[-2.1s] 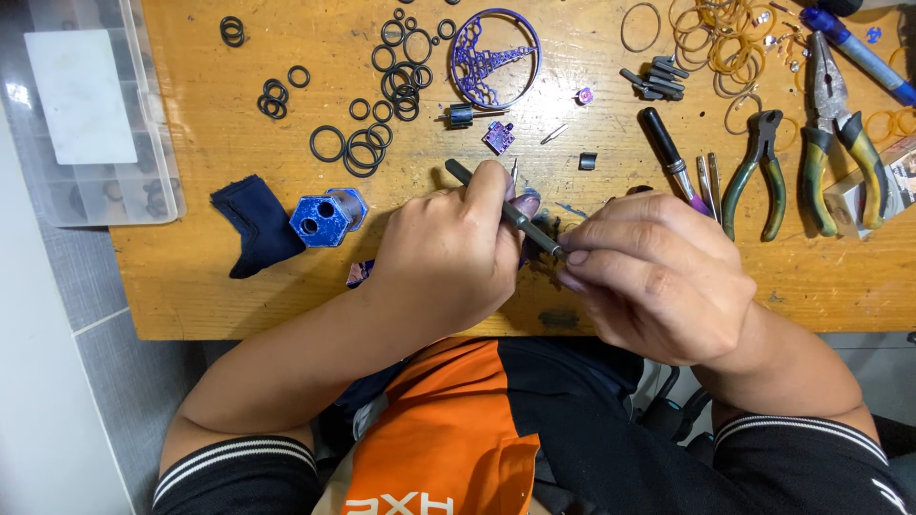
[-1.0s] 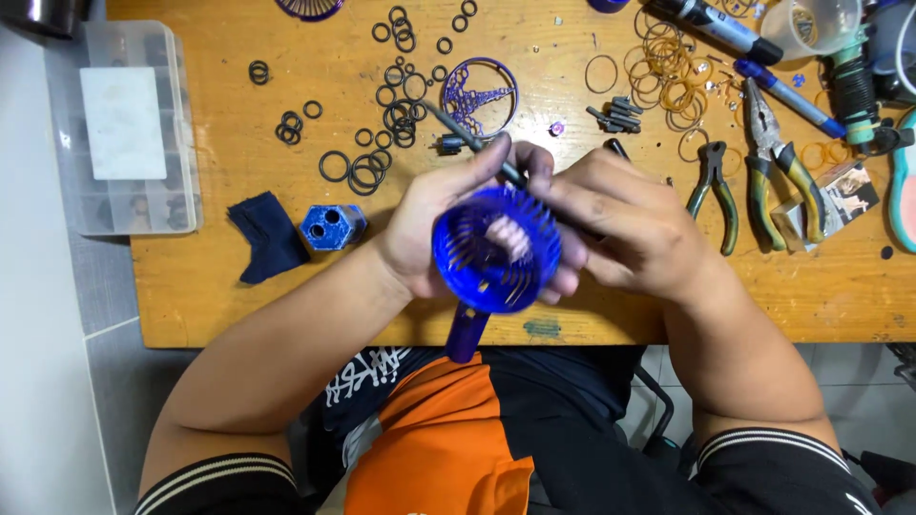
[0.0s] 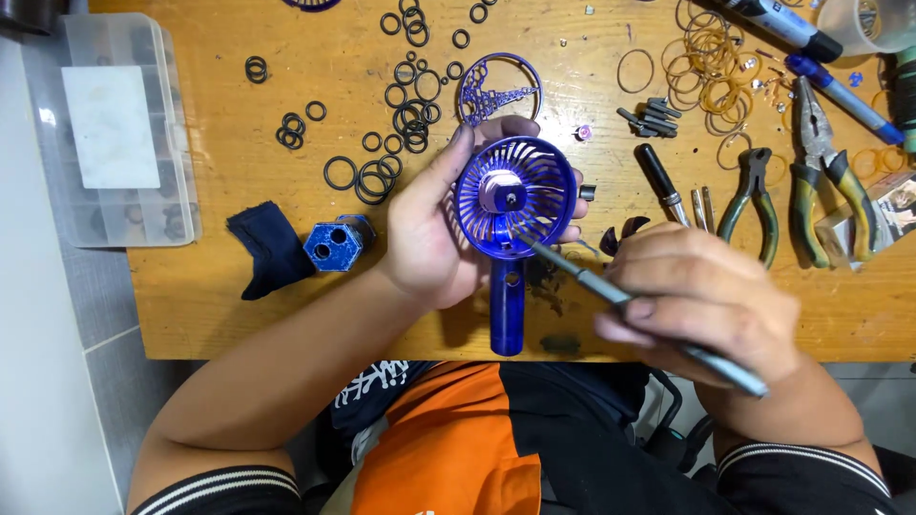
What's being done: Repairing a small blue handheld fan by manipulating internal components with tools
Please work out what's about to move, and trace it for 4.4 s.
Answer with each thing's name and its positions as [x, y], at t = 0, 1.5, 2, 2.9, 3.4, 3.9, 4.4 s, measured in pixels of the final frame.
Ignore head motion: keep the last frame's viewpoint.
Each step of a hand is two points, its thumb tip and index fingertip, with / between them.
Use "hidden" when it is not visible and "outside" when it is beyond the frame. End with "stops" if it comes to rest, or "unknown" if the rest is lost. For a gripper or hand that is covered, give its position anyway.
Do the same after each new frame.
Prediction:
blue fan housing with handle: [514, 215] [520, 216] [531, 218] [515, 231] [530, 223] [601, 172] [590, 184]
gray precision screwdriver: [640, 310] [557, 307] [565, 307] [643, 317] [675, 312] [692, 82] [640, 110]
left hand: [468, 133]/[536, 133] [473, 151]/[530, 136] [498, 170]/[534, 141] [474, 137]/[561, 161] [480, 145]/[506, 151] [536, 210]/[540, 143] [579, 242]/[523, 171]
right hand: [592, 325]/[637, 313] [535, 329]/[547, 302] [541, 326]/[547, 295] [616, 320]/[624, 295] [655, 312]/[659, 296] [641, 214]/[677, 130] [630, 207]/[632, 128]

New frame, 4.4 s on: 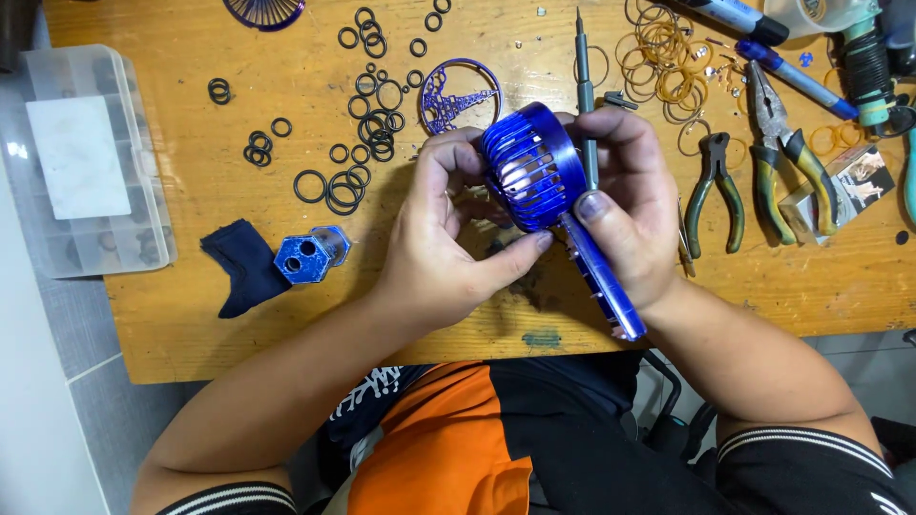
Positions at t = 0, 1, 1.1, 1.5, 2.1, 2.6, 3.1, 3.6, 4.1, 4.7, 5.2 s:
blue fan housing with handle: [544, 183] [546, 204] [545, 200] [546, 217] [571, 170] [644, 137] [571, 192] [487, 162] [507, 157] [518, 170] [508, 180]
gray precision screwdriver: [587, 109] [572, 134] [575, 139] [553, 147] hidden hidden [575, 105] [681, 98] [605, 192] [644, 184] [673, 268]
small blue round cap with stem: hidden hidden hidden hidden [547, 327] [567, 286] [555, 275] [535, 259] stops
left hand: [542, 240]/[482, 175] [556, 266]/[530, 210] [550, 264]/[532, 202] [554, 278]/[530, 189] [532, 229]/[492, 189] [555, 294]/[537, 299] [578, 288]/[523, 155] [426, 147]/[493, 103] [454, 162]/[501, 119] [466, 181]/[508, 127] [433, 142]/[508, 117]
right hand: [584, 203]/[584, 126] [595, 184]/[560, 142] [586, 182]/[565, 146] [577, 197]/[549, 165] [606, 142]/[575, 130] [719, 104]/[675, 89] [613, 181]/[582, 129] [622, 210]/[691, 92] [571, 232]/[577, 224] [604, 229]/[603, 217] [636, 280]/[630, 252]

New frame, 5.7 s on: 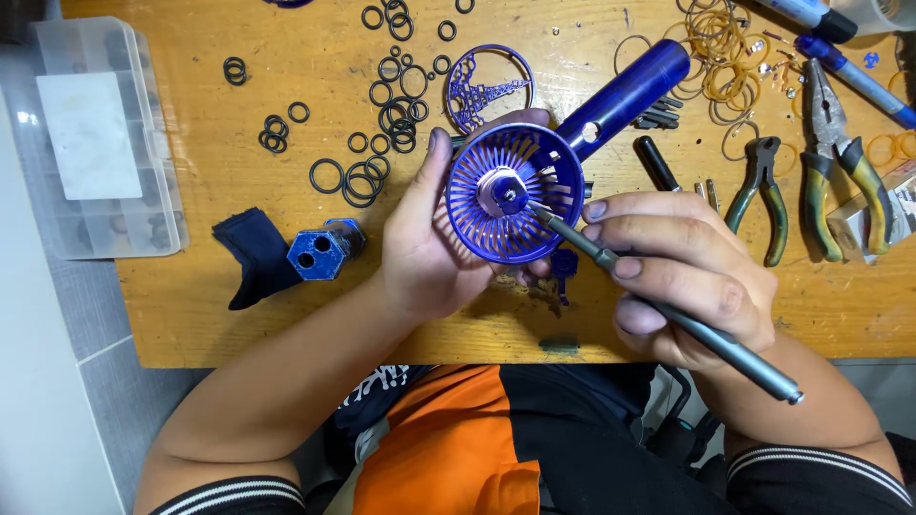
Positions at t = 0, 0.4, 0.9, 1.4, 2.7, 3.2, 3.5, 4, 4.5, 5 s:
blue fan housing with handle: [527, 183] [525, 187] [527, 189] [527, 190] [529, 213] [529, 212] [527, 210] [527, 202] [529, 204] [538, 223]
gray precision screwdriver: [661, 300] [653, 303] [646, 306] [643, 305] [640, 325] [638, 324] [639, 322] [632, 310] [635, 307] [674, 327]
left hand: [440, 133]/[547, 124] [440, 135]/[556, 184] [442, 131]/[553, 190] [442, 134]/[557, 187] [455, 148]/[567, 163] [454, 144]/[566, 161] [454, 145]/[565, 163] [453, 148]/[564, 162] [458, 152]/[546, 217] [471, 154]/[568, 170]
right hand: [631, 311]/[624, 272] [623, 310]/[617, 271] [617, 314]/[612, 275] [614, 307]/[606, 274] [610, 315]/[613, 292] [608, 315]/[613, 291] [609, 320]/[609, 290] [598, 304]/[597, 277] [597, 303]/[594, 273] [634, 327]/[635, 296]

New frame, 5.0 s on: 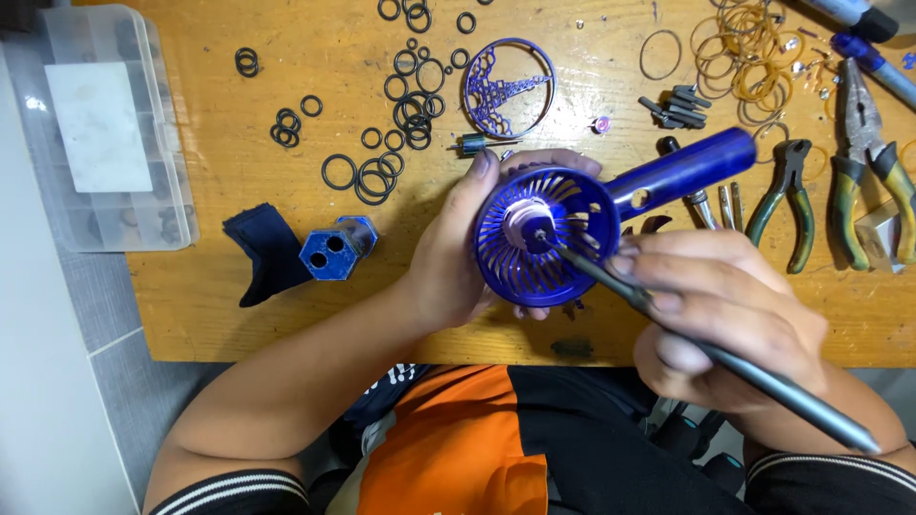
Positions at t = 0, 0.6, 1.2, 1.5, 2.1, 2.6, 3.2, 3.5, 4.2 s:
blue fan housing with handle: [558, 226] [558, 222] [552, 220] [550, 215] [551, 214] [554, 212] [571, 218] [729, 127] [706, 134]
gray precision screwdriver: [701, 340] [693, 338] [677, 339] [671, 330] [670, 327] [719, 330] [688, 185] [894, 142] hidden
small blue fan motor: hidden hidden hidden hidden hidden hidden hidden [529, 195] [537, 176]
left hand: [491, 154]/[591, 171] [484, 158]/[582, 159] [485, 169]/[573, 161] [488, 166]/[565, 152] [489, 166]/[564, 154] [491, 157]/[569, 163] [515, 167]/[560, 203] [497, 142]/[579, 146] [523, 176]/[578, 151]
right hand: [658, 339]/[660, 306] [646, 335]/[656, 301] [631, 320]/[643, 302] [622, 300]/[632, 296] [630, 293]/[630, 289] [690, 344]/[682, 305] [546, 298]/[658, 201] [739, 214]/[858, 126] [834, 116]/[765, 122]

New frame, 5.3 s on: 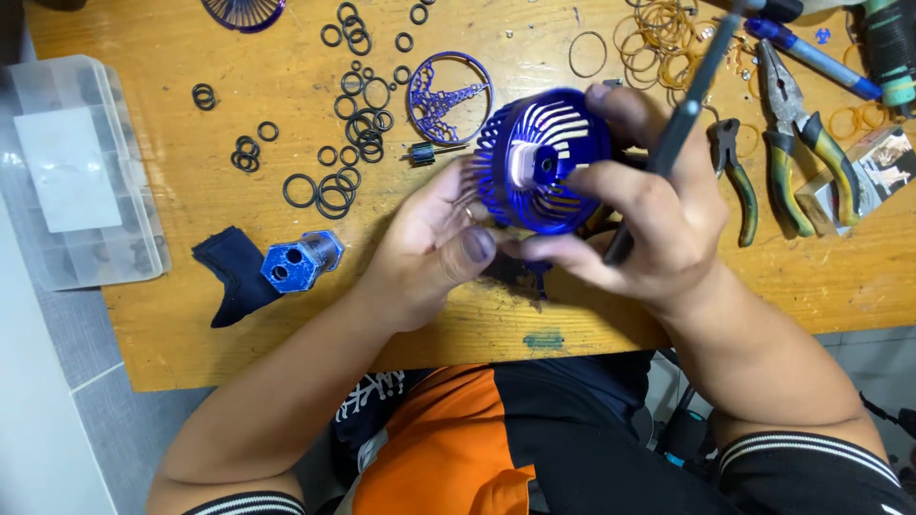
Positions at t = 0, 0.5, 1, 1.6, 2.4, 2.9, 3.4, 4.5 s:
blue fan housing with handle: [544, 163] [500, 179] [523, 213] [438, 194] [468, 221] [490, 214] [481, 218] [474, 232]
gray precision screwdriver: [678, 129] [720, 164] [683, 258] [675, 235] [637, 251] stops
yellow-handled needle-nose pliers: [794, 132] [794, 132] [794, 132] [794, 132] [804, 134] [768, 246] [578, 274] [578, 290]
left hand: [490, 243]/[526, 158] [453, 222]/[481, 156] [481, 266]/[530, 181] [343, 155]/[468, 129] [417, 137]/[536, 182] [425, 155]/[524, 147] [434, 186]/[498, 144] [450, 225]/[502, 173]
right hand: [524, 253]/[582, 168] [704, 249]/[713, 201] [657, 269]/[678, 244] [678, 238]/[646, 224] [761, 174]/[834, 125] [731, 256]/[771, 190] [593, 280]/[606, 232] [601, 296]/[606, 249]

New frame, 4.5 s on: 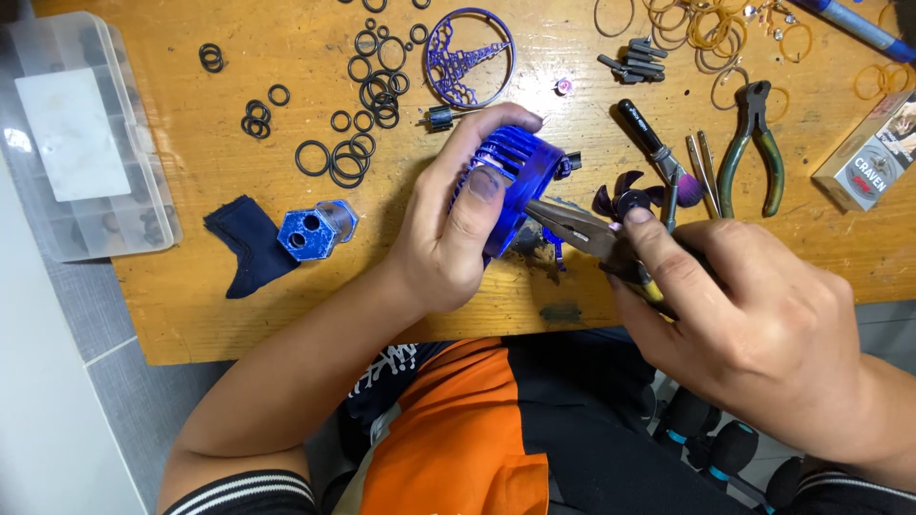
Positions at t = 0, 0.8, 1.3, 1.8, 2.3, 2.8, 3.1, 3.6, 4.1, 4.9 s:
left hand: [490, 177]/[536, 128] [458, 152]/[523, 100] [464, 160]/[521, 98] [474, 175]/[513, 104] [489, 197]/[520, 119] [461, 207]/[513, 112] [450, 196]/[500, 103] [457, 199]/[501, 102] [466, 217]/[500, 116] [472, 215]/[505, 123]
right hand: [630, 262]/[639, 212] [626, 252]/[639, 200] [623, 252]/[639, 199] [618, 257]/[631, 203] [621, 271]/[632, 213] [628, 282]/[646, 206] [621, 289]/[642, 207] [623, 289]/[641, 208] [615, 292]/[632, 217] [616, 279]/[630, 218]

